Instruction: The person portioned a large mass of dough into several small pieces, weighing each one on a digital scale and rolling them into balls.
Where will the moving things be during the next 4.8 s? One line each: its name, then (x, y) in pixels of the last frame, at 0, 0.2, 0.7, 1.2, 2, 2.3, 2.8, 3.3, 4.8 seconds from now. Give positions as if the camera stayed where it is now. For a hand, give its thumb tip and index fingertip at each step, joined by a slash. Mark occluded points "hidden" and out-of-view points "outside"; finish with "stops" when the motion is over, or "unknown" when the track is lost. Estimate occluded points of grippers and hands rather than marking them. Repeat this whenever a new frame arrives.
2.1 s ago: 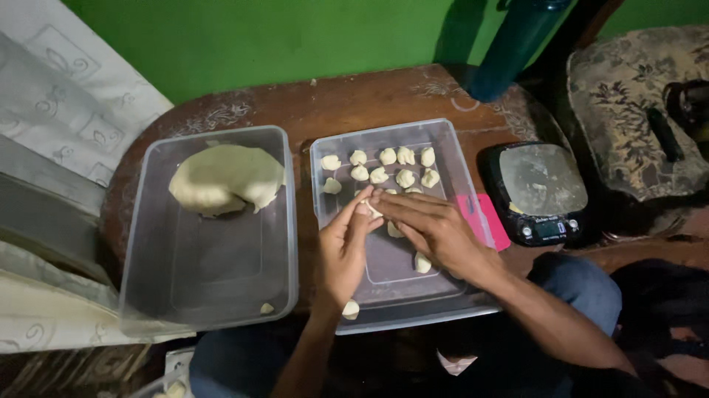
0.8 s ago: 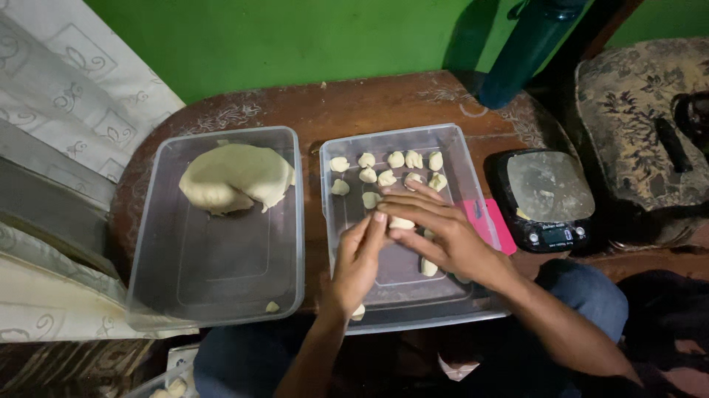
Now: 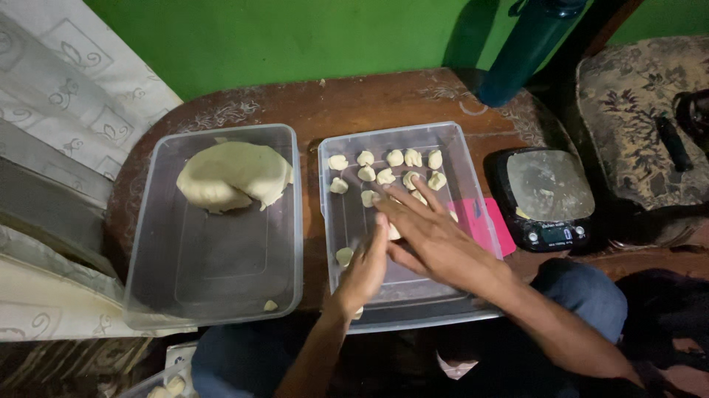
small dough ball: (394, 231) (406, 224) (401, 219) (395, 216) (368, 222) (353, 230) (343, 241) (347, 237) (347, 237)
small dough ball: (338, 186) (338, 186) (338, 186) (338, 186) (338, 186) (338, 186) (338, 186) (339, 188) (410, 218)
left hand: (386, 203)/(411, 231) (386, 226)/(403, 242) (381, 213)/(417, 238) (393, 220)/(410, 208) (356, 209)/(381, 206) (301, 199)/(308, 181) (255, 207)/(277, 189) (234, 247)/(264, 225) (411, 239)/(407, 217)
right hand: (382, 247)/(374, 211) (396, 237)/(387, 220) (399, 234)/(389, 206) (387, 234)/(382, 203) (370, 237)/(358, 222) (352, 248)/(345, 229) (334, 241)/(328, 239) (347, 205)/(335, 203) (405, 231)/(399, 203)

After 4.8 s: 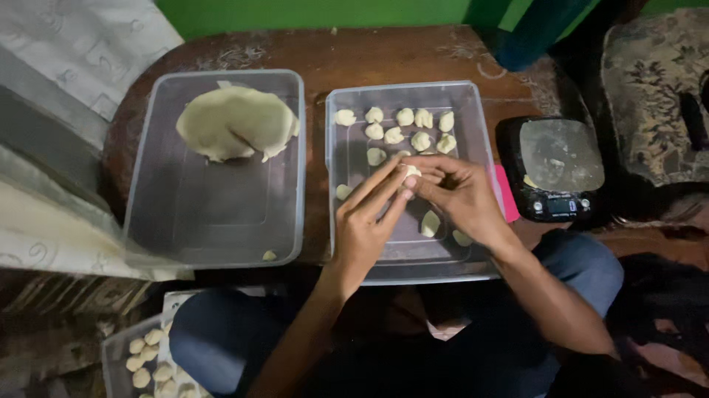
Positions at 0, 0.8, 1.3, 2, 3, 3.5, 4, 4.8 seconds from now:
small dough ball: (411, 174) (393, 188) (403, 199) (403, 203) (405, 210) (396, 199) (405, 194) (382, 180)
left hand: (411, 190)/(409, 165) (379, 179)/(386, 148) (391, 181)/(414, 195) (392, 188)/(421, 206) (393, 197)/(387, 172) (392, 180)/(420, 167) (398, 194)/(414, 211) (357, 177)/(384, 190)
right hand: (406, 183)/(402, 154) (399, 198)/(390, 166) (397, 210)/(389, 170) (395, 225)/(390, 172) (417, 213)/(403, 168) (407, 216)/(386, 183) (397, 214)/(403, 179) (376, 195)/(374, 179)

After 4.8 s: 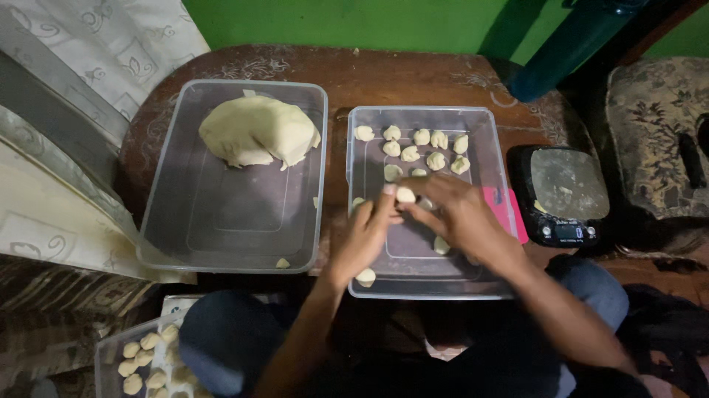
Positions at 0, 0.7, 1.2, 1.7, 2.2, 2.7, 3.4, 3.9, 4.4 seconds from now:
small dough ball: (404, 195) (363, 189) stops
small dough ball: (363, 134) (363, 134) (363, 134) (390, 163) (445, 176) (485, 190) (518, 284) (496, 253) (494, 244)
left hand: (388, 190)/(407, 205) (348, 167)/(356, 156) (340, 164)/(348, 153) (380, 185)/(369, 148) (437, 197)/(432, 163) (491, 218)/(471, 168) (527, 348)/(527, 292) (510, 385)/(515, 361) outside
right hand: (403, 208)/(402, 193) (365, 195)/(375, 194) (361, 153)/(368, 144) (393, 156)/(384, 147) (436, 189)/(443, 163) (490, 208)/(493, 181) (512, 297)/(526, 271) (509, 270)/(505, 250) (505, 245)/(501, 230)

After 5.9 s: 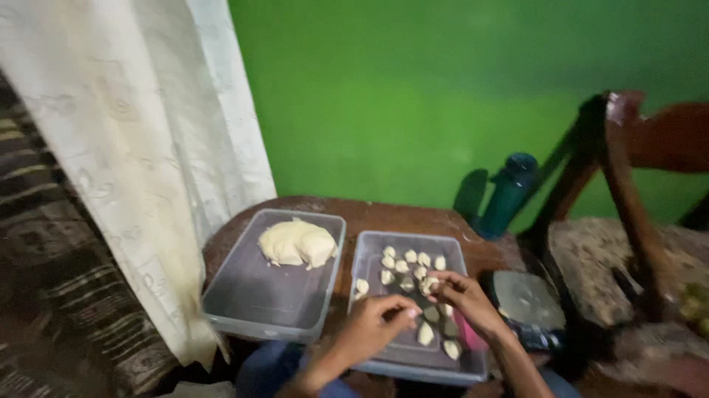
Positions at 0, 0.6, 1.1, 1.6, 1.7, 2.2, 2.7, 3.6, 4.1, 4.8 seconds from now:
small dough ball: (430, 286) (422, 256) (424, 256) (426, 252) (424, 248) (389, 248) hidden hidden (376, 265) (376, 265)
small dough ball: (387, 277) (387, 277) (387, 277) (387, 277) (387, 277) (387, 277) (387, 277) (410, 268) (434, 269) (440, 270)
left hand: (415, 311)/(419, 316) (415, 256)/(422, 245) (419, 251)/(427, 244) (414, 256)/(427, 246) (425, 261)/(430, 246) (398, 253)/(398, 252) (386, 278)/(377, 272) (411, 272)/(409, 262) (443, 271)/(442, 260) (444, 251)/(455, 279)
right hand: (436, 285)/(427, 276) (431, 268)/(419, 252) (419, 271)/(420, 252) (426, 264)/(427, 251) (425, 268)/(422, 255) (454, 257)/(451, 251) (454, 261)/(452, 255) (446, 270)/(443, 255) (431, 277)/(433, 261) (434, 272)/(433, 256)

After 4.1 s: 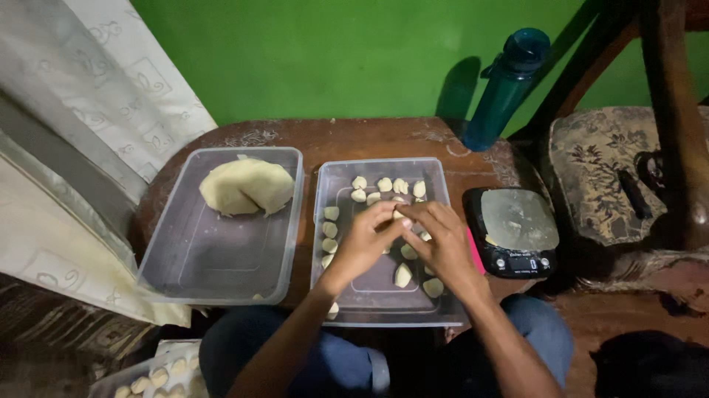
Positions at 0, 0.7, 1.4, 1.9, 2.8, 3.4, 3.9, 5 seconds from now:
small dough ball: (400, 214) (408, 218) (410, 211) (413, 220) (405, 213) (402, 218) (391, 219) hidden
left hand: (410, 221)/(409, 203) (408, 199)/(426, 228) (404, 211)/(405, 199) (405, 217)/(407, 212) (396, 211)/(401, 199) (398, 213)/(409, 200) (395, 217)/(401, 215) (345, 189)/(341, 186)
right hand: (395, 228)/(396, 209) (398, 226)/(395, 206) (411, 216)/(410, 195) (406, 230)/(409, 212) (398, 224)/(403, 200) (404, 227)/(398, 199) (395, 241)/(393, 203) (413, 238)/(410, 211)

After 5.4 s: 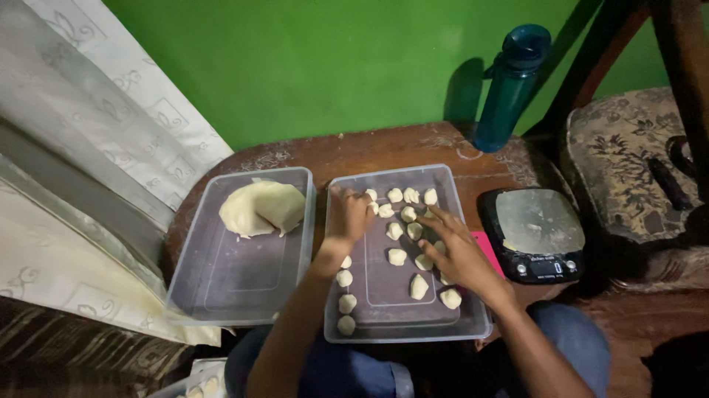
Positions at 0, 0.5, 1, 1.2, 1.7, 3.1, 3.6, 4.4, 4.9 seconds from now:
small dough ball: (372, 207) (377, 220) (413, 262) (427, 294) (403, 247) (398, 247) (392, 255) stops
left hand: (371, 208)/(367, 206) (387, 224)/(381, 218) (414, 263)/(416, 251) (433, 306)/(432, 286) (404, 250)/(403, 240) (397, 238)/(413, 224) (397, 244)/(404, 216) (400, 245)/(418, 242) (391, 233)/(422, 245)
right hand: (423, 246)/(416, 223) (412, 245)/(406, 219) (425, 235)/(420, 225) (430, 236)/(425, 225) (405, 257)/(397, 239) (401, 265)/(398, 233) (396, 271)/(390, 233) (395, 271)/(384, 248) (401, 268)/(395, 244)

